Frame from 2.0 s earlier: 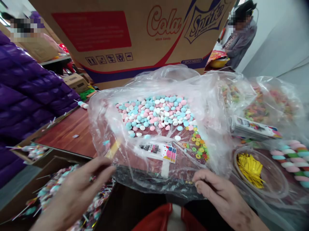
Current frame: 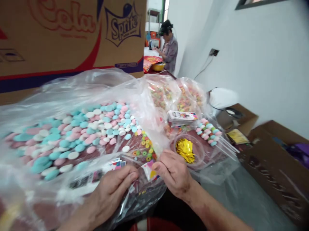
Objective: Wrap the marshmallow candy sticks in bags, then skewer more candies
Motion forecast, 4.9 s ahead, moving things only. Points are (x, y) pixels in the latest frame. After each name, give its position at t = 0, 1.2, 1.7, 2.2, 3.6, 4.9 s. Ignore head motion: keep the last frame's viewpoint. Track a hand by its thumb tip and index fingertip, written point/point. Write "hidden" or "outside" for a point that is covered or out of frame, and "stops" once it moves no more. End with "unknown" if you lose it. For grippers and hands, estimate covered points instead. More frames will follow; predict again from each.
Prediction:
clear printed candy bag: (146, 172) (128, 177) (129, 186) (133, 188) (130, 223) outside
pastel marshmallow candy stick: hidden (164, 157) (157, 173) (153, 174) (133, 215) (120, 221)
left hand: (137, 174)/(134, 187) (120, 182)/(127, 184) (122, 183)/(125, 184) (132, 190)/(130, 194) (145, 177)/(147, 191) (136, 184)/(145, 203)
right hand: (159, 162)/(162, 173) (193, 157)/(185, 154) (186, 163)/(180, 161) (177, 164)/(172, 165) (150, 169)/(142, 162) (140, 183)/(138, 191)

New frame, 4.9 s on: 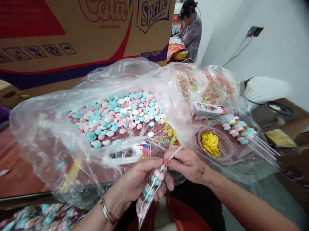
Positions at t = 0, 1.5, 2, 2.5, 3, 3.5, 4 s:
clear printed candy bag: (150, 192) (168, 169) (163, 174) (177, 177) (169, 171) (166, 174) hidden
pastel marshmallow candy stick: (153, 186) (170, 167) (165, 172) (177, 174) (169, 168) (167, 171) hidden
gold twist tie: hidden hidden (214, 133) (189, 151) (175, 151) (175, 152) hidden
left hand: (163, 162)/(171, 178) (175, 160)/(171, 172) (173, 159)/(168, 170) (187, 158)/(183, 164) (175, 152)/(173, 156) (176, 153)/(173, 158) (169, 164)/(172, 167)
right hand: (168, 161)/(166, 167) (209, 141)/(208, 144) (218, 137)/(214, 141) (187, 147)/(187, 154) (180, 153)/(180, 161) (180, 159)/(176, 160) (177, 164)/(173, 163)

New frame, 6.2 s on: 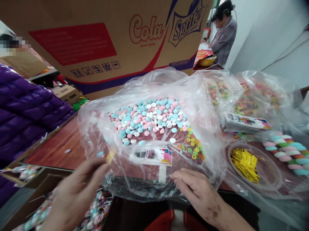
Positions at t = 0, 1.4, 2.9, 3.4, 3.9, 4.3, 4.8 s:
clear printed candy bag: (153, 155) (184, 160) hidden hidden (185, 162) (185, 165) (184, 173)
pastel marshmallow candy stick: hidden hidden (296, 139) outside (226, 159) (213, 167) (205, 169)
left hand: (114, 170)/(109, 162) (184, 164)/(179, 171) unknown
right hand: (178, 180)/(171, 185) (193, 157)/(192, 164) outside outside (278, 174)/(269, 171) (268, 176)/(255, 173) (247, 166)/(238, 168)

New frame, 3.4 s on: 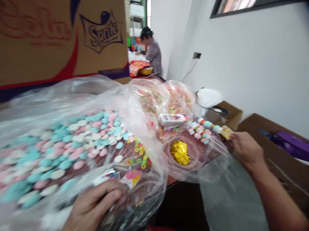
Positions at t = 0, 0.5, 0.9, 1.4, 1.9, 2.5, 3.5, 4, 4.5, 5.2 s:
clear printed candy bag: hidden (126, 190) (128, 194) (128, 205) (125, 205) (134, 188) outside outside outside outside
pastel marshmallow candy stick: (211, 126) (164, 163) (156, 177) (149, 184) (145, 189) (150, 169) (145, 201) (149, 210) (141, 214) (135, 213)
right hand: (231, 138)/(227, 140) (192, 160)/(188, 160) (188, 165)/(182, 167) (176, 164)/(172, 168) (173, 168)/(170, 172) (175, 144)/(170, 150) (165, 171)/(164, 176) (165, 184)/(169, 189) (164, 181)/(166, 188) (159, 182)/(161, 186)

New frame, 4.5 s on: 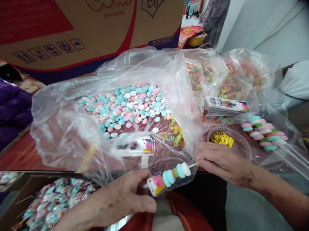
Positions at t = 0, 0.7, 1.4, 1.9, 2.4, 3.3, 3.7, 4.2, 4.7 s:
clear printed candy bag: (147, 191) (147, 183) (155, 175) (147, 171) (146, 180) (134, 147) (127, 132) (134, 139) (137, 140)
pastel marshmallow candy stick: (171, 176) (166, 173) (166, 169) (167, 162) (168, 166) (163, 152) (159, 148) (153, 147) (154, 146)
left hand: (159, 208)/(156, 192) (157, 202)/(157, 185) (171, 186)/(171, 166) (170, 195)/(174, 162) (170, 201)/(179, 165) (126, 106)/(137, 110) (82, 129)/(90, 123) (133, 121)/(136, 126) (133, 124)/(137, 127)
right hand: (199, 163)/(197, 168) (194, 161)/(194, 165) (192, 160)/(197, 169) (197, 155)/(199, 161) (190, 153)/(204, 163) (189, 156)/(193, 168) (181, 155)/(184, 167) (174, 156)/(175, 168) (176, 155)/(176, 166)

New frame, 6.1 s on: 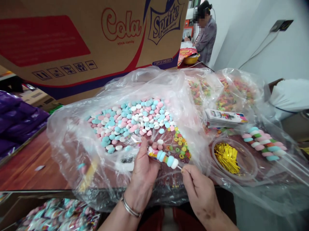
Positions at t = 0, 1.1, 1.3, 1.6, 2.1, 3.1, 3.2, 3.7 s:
clear printed candy bag: (149, 151) (150, 145) (149, 151) (151, 150) (154, 151) (154, 149) stops
pastel marshmallow candy stick: (164, 158) (165, 155) (160, 160) (159, 159) (162, 156) (160, 154) (161, 152) (159, 154)
left hand: (145, 137)/(150, 144) (147, 140)/(158, 140) (141, 134)/(146, 135) (157, 138)/(158, 142) (148, 135)/(151, 137) (161, 140)/(162, 145) (155, 137)/(158, 142) (160, 138)/(160, 143)
right hand: (185, 172)/(182, 178) (183, 170)/(180, 175) (181, 175)/(176, 178) (178, 173)/(174, 179) (182, 171)/(177, 173) (177, 167)/(174, 172) (179, 170)/(175, 171) (177, 172)/(172, 175)

